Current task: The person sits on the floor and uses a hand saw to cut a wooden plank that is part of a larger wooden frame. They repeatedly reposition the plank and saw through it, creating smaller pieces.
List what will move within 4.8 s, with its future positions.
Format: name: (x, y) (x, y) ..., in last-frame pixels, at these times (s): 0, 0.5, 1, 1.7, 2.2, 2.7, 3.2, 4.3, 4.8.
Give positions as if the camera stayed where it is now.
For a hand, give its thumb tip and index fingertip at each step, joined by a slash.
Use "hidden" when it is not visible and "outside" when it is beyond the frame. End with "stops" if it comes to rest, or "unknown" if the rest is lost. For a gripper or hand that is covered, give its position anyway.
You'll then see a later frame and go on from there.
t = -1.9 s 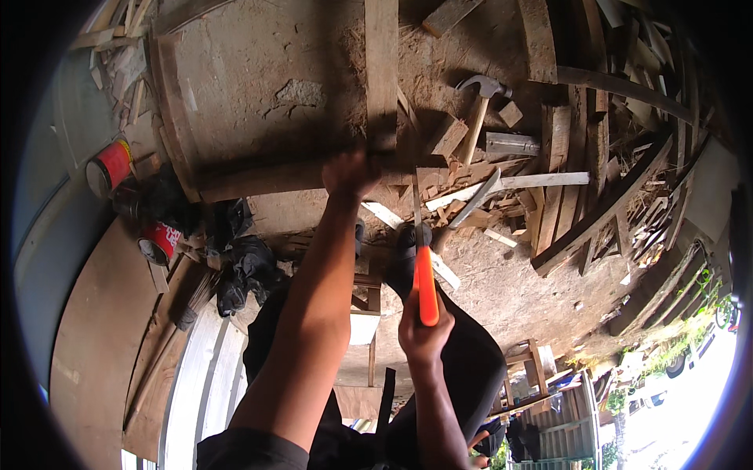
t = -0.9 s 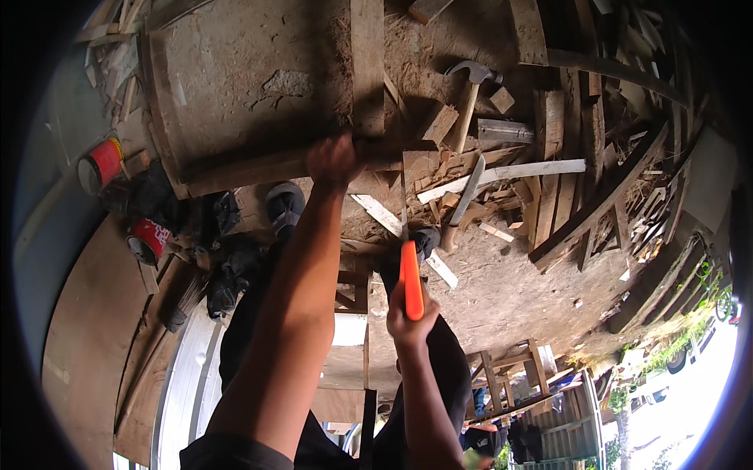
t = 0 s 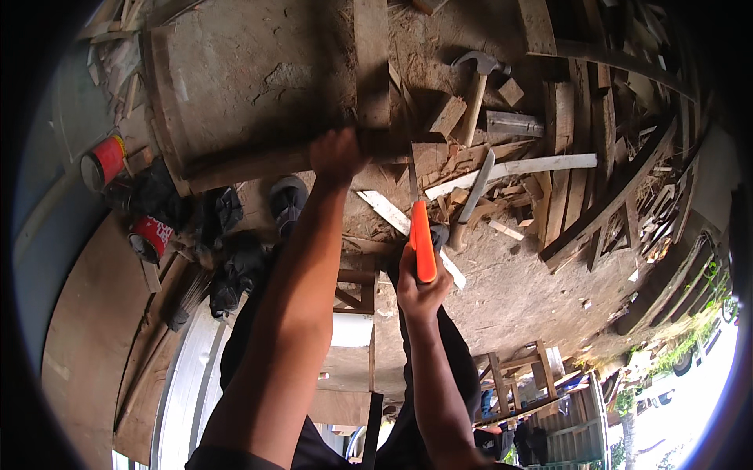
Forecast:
hand saw with orange handle: (416, 197) (494, 214) (476, 163) stops
long brown wooden plank: (315, 156) (315, 152) (312, 148) (313, 145) (313, 144) (314, 141) (322, 145) (284, 158) (282, 151)
short wooden block: (442, 122) (442, 122) (442, 122) (421, 114) (378, 103) (379, 96) (369, 96) stops
short wooden block: (429, 4) (429, 4) (429, 4) (429, 4) (429, 4) (429, 4) (429, 4) (197, 198) (201, 188)
left hand: (362, 134)/(351, 133) (360, 122)/(352, 124) (326, 158)/(319, 129) (303, 161)/(297, 129) (302, 156)/(300, 125) (308, 155)/(305, 123) (326, 159)/(314, 127) (224, 210)/(206, 209) (222, 200)/(196, 204)
right hand: (402, 255)/(409, 249) (444, 262)/(455, 261) (414, 185)/(436, 171) (409, 165)/(417, 146) (365, 162)/(393, 144) (368, 163)/(402, 145) (455, 5)/(468, 27) (257, 197)/(235, 158) (284, 159)/(266, 139)

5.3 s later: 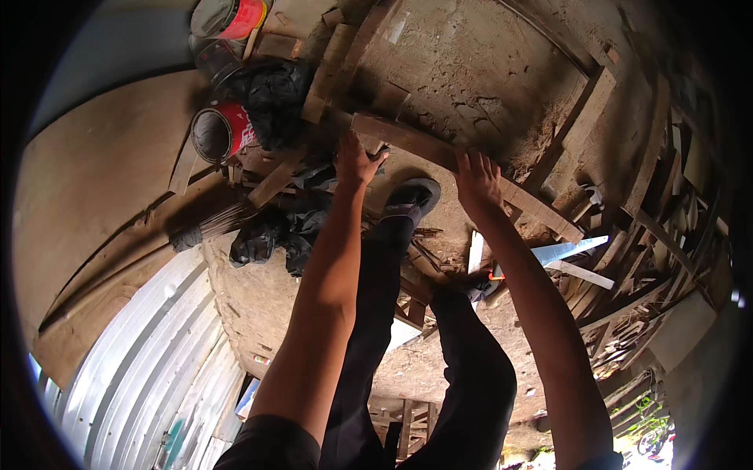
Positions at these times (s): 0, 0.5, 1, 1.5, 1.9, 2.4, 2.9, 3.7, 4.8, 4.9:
hand saw with orange handle: (548, 255) (548, 255) (540, 247) (529, 270) (565, 327) (541, 335) (565, 274) (535, 300) (551, 243) (552, 242)
left hand: (384, 153)/(353, 125) (416, 175)/(414, 147) (522, 174)/(508, 170) (511, 179)/(502, 177) (513, 182)/(502, 179) (511, 184)/(501, 169) (508, 189)/(503, 172) (506, 187)/(499, 171) (519, 177)/(504, 168) (520, 176)/(505, 168)
right hand: (458, 172)/(458, 145) (500, 226)/(527, 207) (487, 261)/(502, 255) (498, 284)/(510, 281) (550, 397)/(541, 397) (503, 397)/(515, 400) (539, 341)/(535, 347) (511, 348)/(509, 346) (525, 286)/(527, 284) (528, 283)/(529, 282)

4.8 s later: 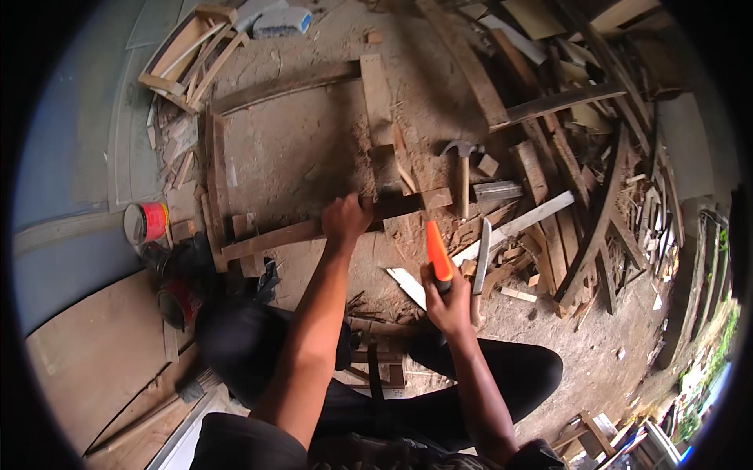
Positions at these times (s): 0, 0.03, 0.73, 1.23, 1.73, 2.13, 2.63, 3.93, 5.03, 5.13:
hand saw with orange handle: (429, 220) (428, 219) (434, 239) (437, 250) (436, 292) (435, 300) (438, 311) (429, 235) (436, 259) (441, 306)
left hand: (368, 197)/(357, 201) (368, 195)/(358, 199) (379, 200)/(367, 203) (384, 202)/(370, 206) (373, 205)/(368, 212) (371, 198)/(365, 206) (376, 201)/(369, 204) (380, 204)/(370, 207) (402, 208)/(394, 201) (400, 208)/(393, 199)
right hand: (422, 275)/(429, 273) (421, 271)/(429, 269) (424, 279)/(424, 293) (427, 303)/(431, 314) (432, 346)/(432, 352) (428, 346)/(428, 342) (433, 349)/(432, 350) (418, 272)/(422, 282) (436, 316)/(437, 324) (438, 359)/(437, 365)

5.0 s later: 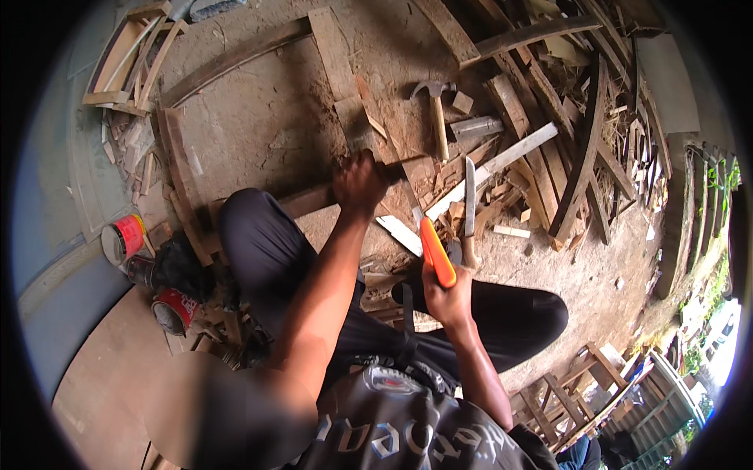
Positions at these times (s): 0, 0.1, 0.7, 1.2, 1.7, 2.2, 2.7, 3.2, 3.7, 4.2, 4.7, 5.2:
hand saw with orange handle: (421, 215) (435, 265) (412, 181) (421, 238) (441, 288) (410, 191) (407, 210) (426, 280) (416, 226) (402, 171) (420, 247) (434, 291)
right hand: (432, 276)/(434, 284) (442, 321)/(442, 328) (423, 253)/(428, 266) (426, 294)/(426, 295) (441, 339)/(443, 344) (419, 266)/(422, 273) (419, 280)/(420, 283) (429, 333)/(430, 334) (419, 282)/(423, 284) (411, 249)/(414, 254) (423, 299)/(424, 301) (433, 346)/(436, 348)

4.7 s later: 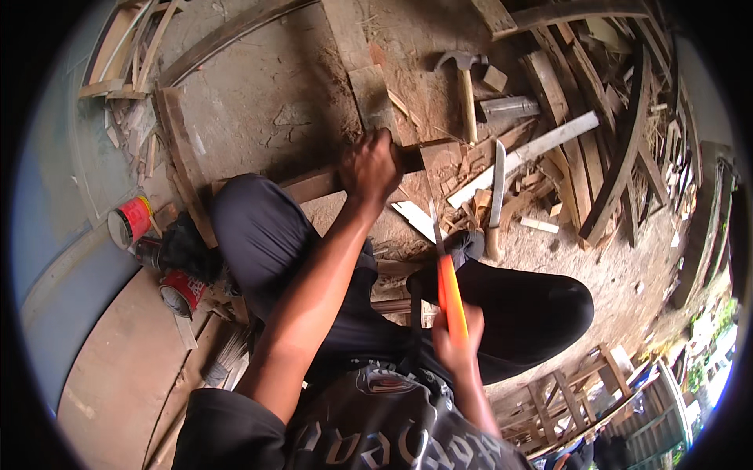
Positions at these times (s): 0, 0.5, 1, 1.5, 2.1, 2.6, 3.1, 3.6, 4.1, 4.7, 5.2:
hand saw with orange handle: (440, 247) (451, 295) (444, 179) (526, 234) (492, 257) (481, 252) (467, 196) (438, 205) stops
long brown wooden plank: (337, 177) (341, 175) (337, 170) (341, 167) (311, 138) (324, 131) (325, 127) (315, 148) (308, 139) (302, 136) (296, 163)
short wooden block: (219, 187) (219, 187) (219, 187) (219, 187) (219, 187) (219, 187) (219, 187) (216, 186) (225, 206) (230, 205) (234, 219)
left hand: (391, 147)/(387, 144) (392, 144)/(388, 142) (399, 138)/(393, 137) (405, 143)/(396, 125) (381, 126)/(365, 90) (352, 144)/(345, 106) (318, 153)/(296, 128) (235, 169)/(200, 170) (244, 200)/(213, 205) (259, 215)/(239, 212) (261, 210)/(240, 210)
right hand: (437, 305)/(438, 307) (442, 355)/(445, 357) (435, 244)/(439, 248) (486, 277)/(480, 288) (460, 299)/(458, 306) (452, 294)/(453, 296) (437, 238)/(449, 233) (390, 162)/(413, 127) (400, 149)/(407, 109) (407, 150)/(417, 114) (400, 166)/(401, 128)

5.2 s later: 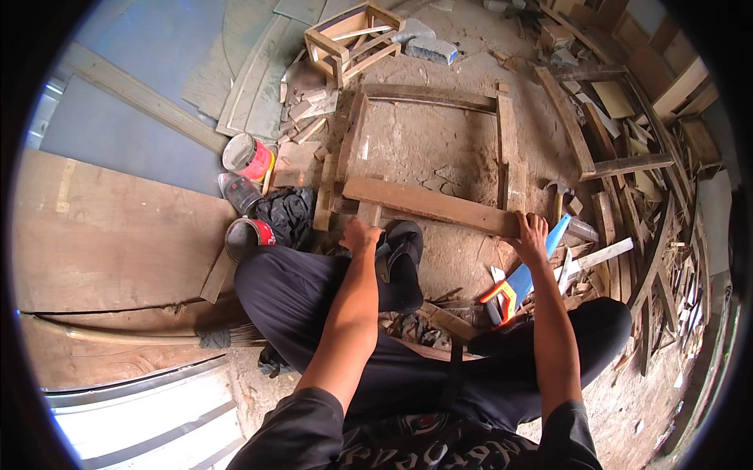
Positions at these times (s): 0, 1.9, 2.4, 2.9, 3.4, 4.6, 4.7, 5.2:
long brown wooden plank: (435, 206) (446, 209) (442, 210) (446, 211) (457, 212) (457, 210) (464, 210) (467, 213)
short wooden block: (369, 213) (377, 209) (377, 209) (377, 209) (377, 209) (373, 218) (380, 217) (390, 220)
left hand: (378, 230)/(357, 221) (377, 204)/(358, 200) (470, 227)/(457, 190) (484, 229)/(473, 196) (489, 225)/(483, 196) (387, 223)/(356, 216) (392, 224)/(364, 213) (399, 230)/(373, 217)
right hand: (506, 239)/(519, 210) (523, 226)/(544, 204) (512, 263)/(519, 263) (479, 311)/(485, 305) (479, 319)/(485, 306) (475, 227)/(478, 197) (483, 225)/(486, 196) (481, 231)/(485, 199)

